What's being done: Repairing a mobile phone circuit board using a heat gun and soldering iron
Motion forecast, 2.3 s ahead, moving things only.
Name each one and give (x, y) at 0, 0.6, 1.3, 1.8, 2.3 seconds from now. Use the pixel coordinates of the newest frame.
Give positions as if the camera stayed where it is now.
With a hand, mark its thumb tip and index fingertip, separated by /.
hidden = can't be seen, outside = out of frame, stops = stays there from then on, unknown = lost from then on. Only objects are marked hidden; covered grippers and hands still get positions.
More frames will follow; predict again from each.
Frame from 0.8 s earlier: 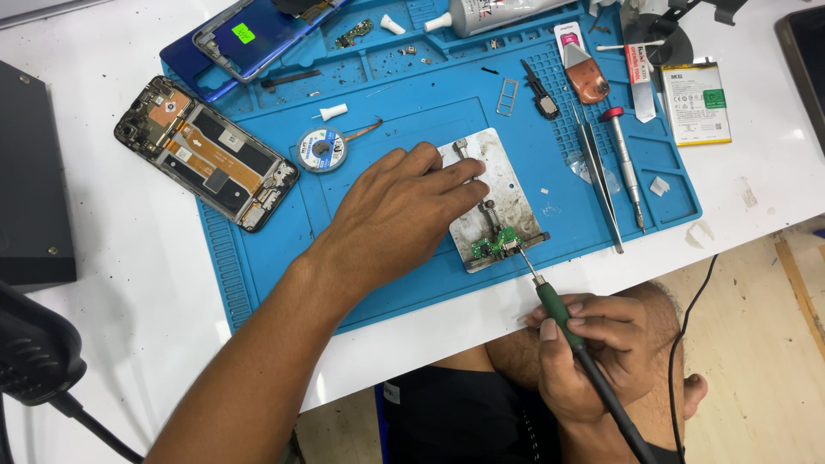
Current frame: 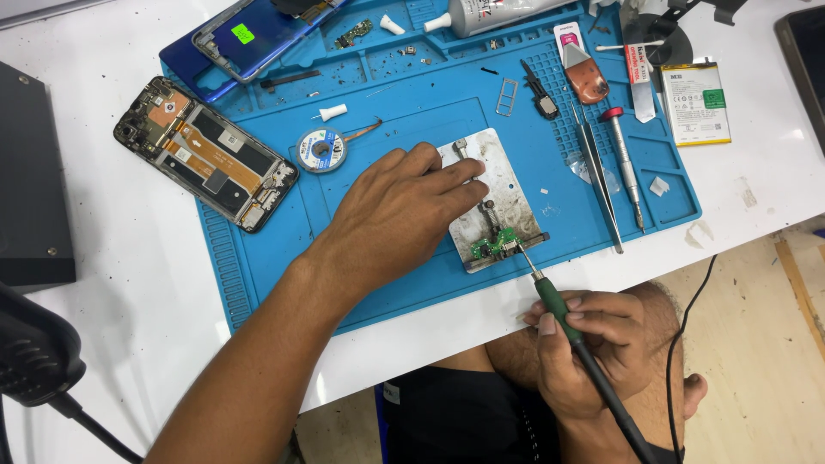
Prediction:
right hand: (550, 310)/(573, 324) (547, 313)/(571, 327) (544, 314)/(568, 328) (548, 315)/(571, 327) (571, 336)/(568, 329)

